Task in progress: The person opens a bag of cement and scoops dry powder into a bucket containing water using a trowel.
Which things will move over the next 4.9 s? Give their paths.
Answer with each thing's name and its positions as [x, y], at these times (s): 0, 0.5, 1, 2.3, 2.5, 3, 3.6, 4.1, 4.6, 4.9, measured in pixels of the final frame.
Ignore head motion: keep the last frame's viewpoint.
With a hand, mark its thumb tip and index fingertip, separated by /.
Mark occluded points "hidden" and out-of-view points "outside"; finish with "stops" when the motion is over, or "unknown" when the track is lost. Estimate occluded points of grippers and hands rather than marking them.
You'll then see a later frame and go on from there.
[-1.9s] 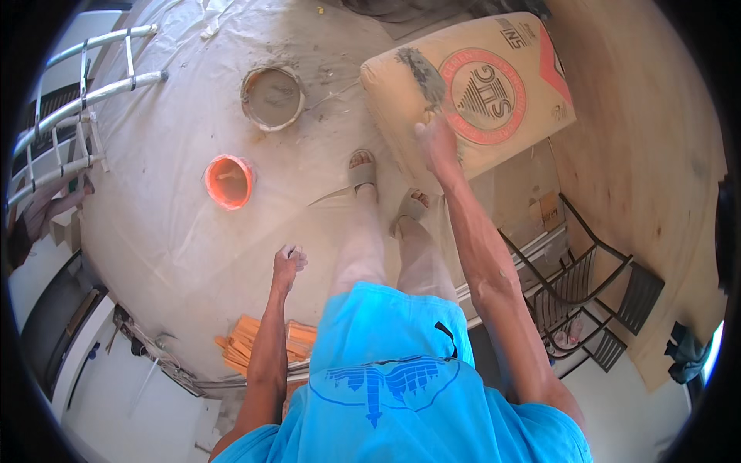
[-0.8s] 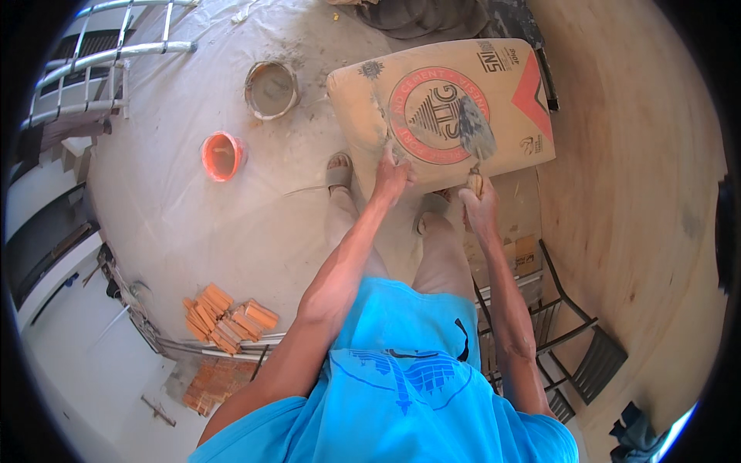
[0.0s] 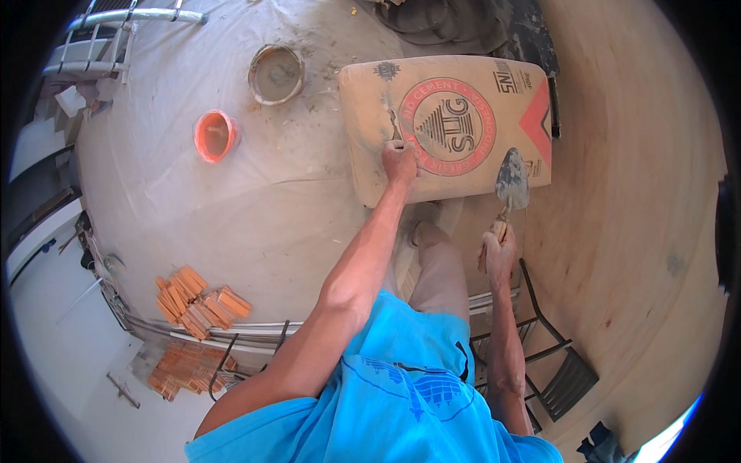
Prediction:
trowel with wooden handle: [509, 201] [519, 172] [526, 169] [532, 178] [535, 177] [546, 187] [577, 192] [576, 197] [553, 203] [547, 203]
brown paper cement bag: [446, 127] [446, 127] [446, 127] [450, 129] [449, 128] [457, 125] [468, 124] [468, 125] [460, 124] [459, 122]
torn sheet of bag paper with red logo: hidden hidden hidden hidden [435, 143] [433, 147] [533, 160] [516, 94] [450, 120] [448, 98]
left hand: [413, 146]/[407, 142] [396, 141]/[390, 143] [397, 142]/[391, 142] [401, 116]/[387, 125] [442, 123]/[435, 124] [445, 120]/[432, 135] [550, 117]/[533, 129] [504, 52]/[499, 61] [420, 71]/[407, 77] [419, 44]/[415, 40]
right hand: [490, 234]/[492, 232] [507, 207]/[509, 202] [519, 208]/[520, 203] [524, 216]/[524, 210] [529, 214]/[529, 208] [535, 220]/[536, 216] [558, 225]/[560, 220] [556, 229]/[558, 221] [539, 235]/[540, 231] [532, 235]/[534, 231]

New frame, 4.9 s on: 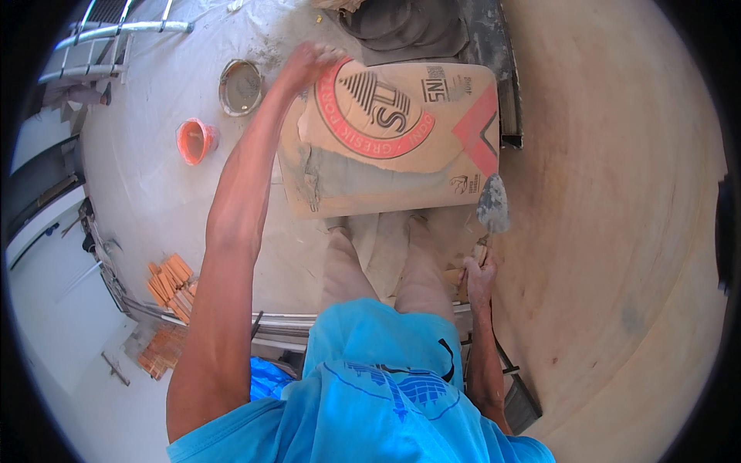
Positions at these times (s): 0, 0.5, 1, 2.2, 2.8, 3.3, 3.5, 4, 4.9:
trowel with wooden handle: [491, 223] [490, 221] [477, 210] [458, 210] [469, 201] [476, 210] [477, 198] [482, 174] [486, 149]
brown paper cement bag: [389, 137] [392, 141] [395, 138] stops
torn sheet of bag paper with red logo: [373, 113] [371, 155] [375, 150] [377, 151] [388, 155] [386, 160] [387, 160] [391, 160] [411, 162]
left hand: [339, 62]/[339, 56] [324, 126]/[320, 128] [350, 133]/[329, 110] [417, 183]/[407, 142] [436, 168]/[444, 131] [446, 153]/[445, 146] [448, 147]/[444, 143] [448, 142]/[444, 140] [429, 134]/[435, 125]
right hand: [469, 257]/[473, 253] [469, 255]/[473, 251] [457, 241]/[461, 239] [444, 244]/[447, 243] [455, 235]/[457, 230] [456, 245]/[459, 241] [457, 230]/[461, 228] [461, 201]/[462, 201] [467, 178]/[469, 177]

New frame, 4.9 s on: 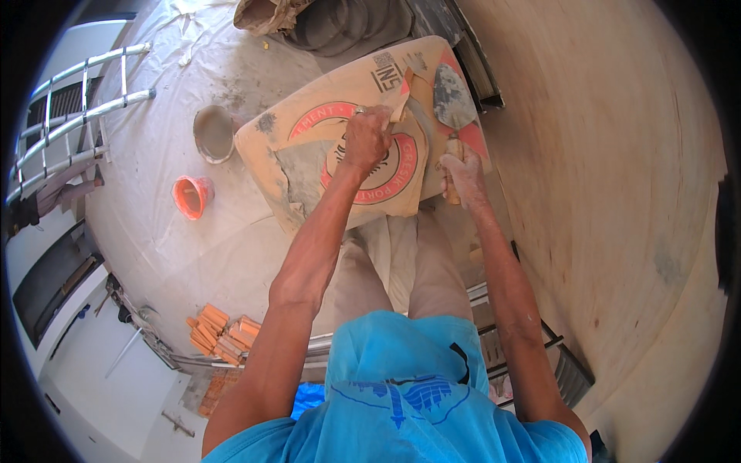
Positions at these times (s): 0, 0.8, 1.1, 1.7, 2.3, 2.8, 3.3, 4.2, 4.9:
trowel with wooden handle: [454, 119] [448, 119] [443, 134] [422, 153] [400, 149] [389, 148] [391, 158] [376, 216] [403, 217]
torn sheet of bag paper with red logo: [380, 160] [356, 157] [347, 157] [298, 151] [258, 150] [230, 145] [175, 108] [326, 59] [326, 59]
left hand: [388, 124]/[391, 114] [347, 163]/[353, 150] [326, 167]/[331, 151] [243, 139]/[240, 131] [206, 175]/[208, 171] [164, 168]/[171, 164] [107, 170]/[110, 162] [272, 157]/[265, 148] [277, 144]/[280, 140]
right hand: [444, 156]/[446, 155] [441, 158]/[442, 155] [438, 175]/[441, 172] [421, 196]/[423, 193] [406, 193]/[408, 187] [396, 193]/[397, 186] [397, 202]/[399, 196] [381, 262]/[379, 249] [401, 262]/[401, 253]

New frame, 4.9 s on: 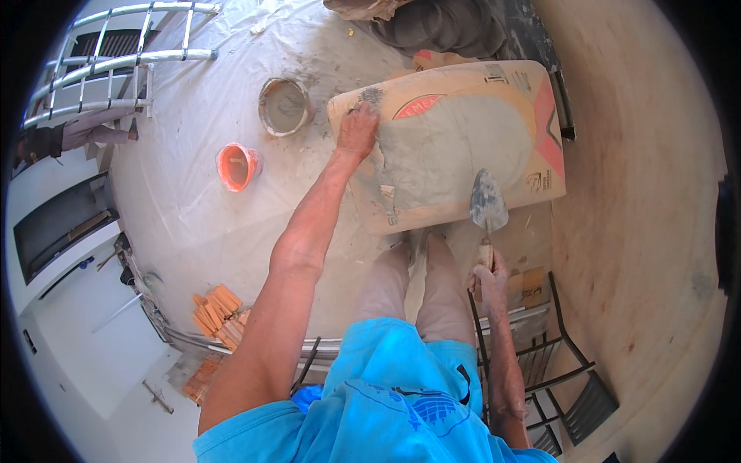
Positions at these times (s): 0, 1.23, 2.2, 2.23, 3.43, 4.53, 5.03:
trowel with wooden handle: [487, 222] [489, 217] [494, 219] [491, 219] [451, 191] [435, 206] [425, 191]
left hand: [369, 124]/[372, 121] [390, 113]/[391, 109] outside outside [272, 246]/[275, 240] [293, 239]/[295, 232] [290, 241]/[291, 235]
right hand: [478, 267]/[479, 258] [478, 261]/[478, 250] [481, 269]/[484, 256] [480, 268]/[484, 253] [446, 209]/[447, 201] [433, 234]/[432, 231] [417, 201]/[417, 195]

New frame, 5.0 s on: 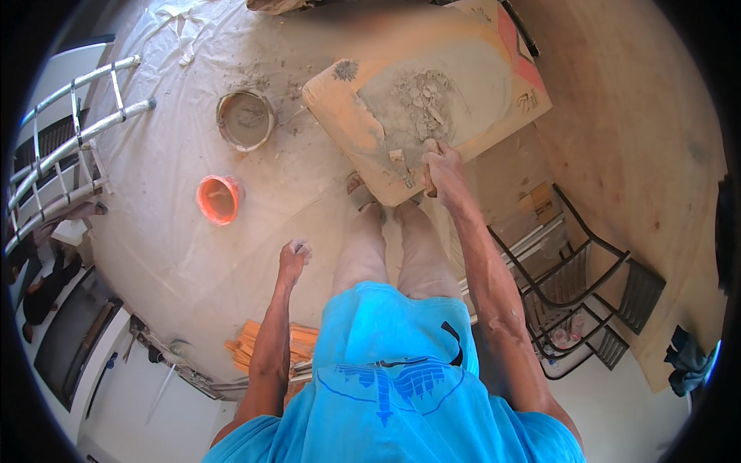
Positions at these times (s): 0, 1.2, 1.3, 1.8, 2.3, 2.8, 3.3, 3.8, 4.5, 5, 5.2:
trowel with wooden handle: [431, 144] [433, 140] [437, 140] [438, 150] [355, 133] [262, 122] [265, 126] [265, 123] [263, 125] [257, 118] [260, 114]
left hand: [308, 247]/[306, 240] [311, 262]/[308, 254] [309, 265]/[306, 258] [293, 213]/[292, 205] [325, 203]/[325, 193] [332, 209]/[333, 197] [331, 203]/[333, 197] [329, 201]/[331, 195] [325, 198]/[328, 192] [328, 196]/[331, 191] [333, 199]/[335, 193]
right hand: [428, 155]/[424, 150] [444, 179]/[439, 153] [448, 181]/[443, 154] [453, 201]/[447, 170] [376, 181]/[368, 148] [284, 141]/[278, 129] [285, 138]/[279, 127] [283, 137]/[276, 125] [280, 131]/[274, 119] [276, 127]/[265, 113] [278, 130]/[269, 114]

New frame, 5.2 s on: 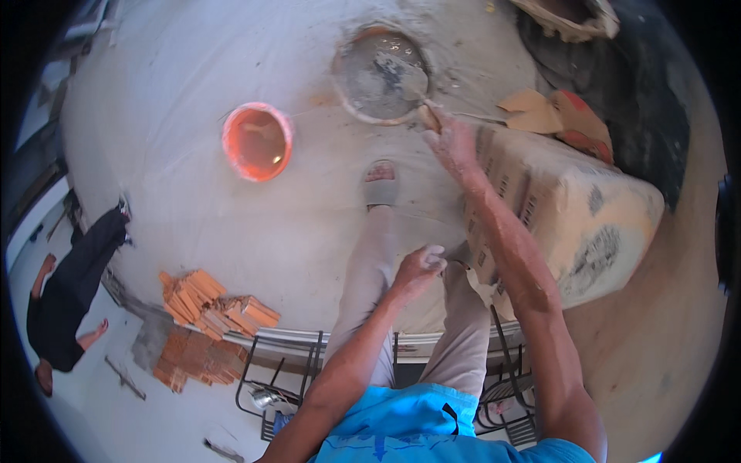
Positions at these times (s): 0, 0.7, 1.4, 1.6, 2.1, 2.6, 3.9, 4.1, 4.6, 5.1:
trowel with wooden handle: [413, 90] [586, 268] [593, 275] [586, 273] [581, 277] [573, 270] [584, 286] [565, 264] [435, 127] [403, 95]
left hand: [441, 263]/[437, 250] [480, 241]/[466, 220] [518, 224]/[506, 196] [519, 224]/[508, 197] [517, 222]/[507, 196] [516, 220]/[506, 193] [444, 275]/[441, 262] [442, 276]/[439, 263] [430, 266]/[424, 249] [434, 274]/[428, 260]
right hand: [426, 133]/[424, 101] [564, 320]/[580, 289] [588, 300]/[597, 272] [582, 294]/[590, 268] [578, 300]/[579, 273] [568, 294]/[571, 267] [572, 338]/[576, 299] [562, 325]/[564, 279] [468, 189]/[451, 148] [413, 138]/[411, 110]

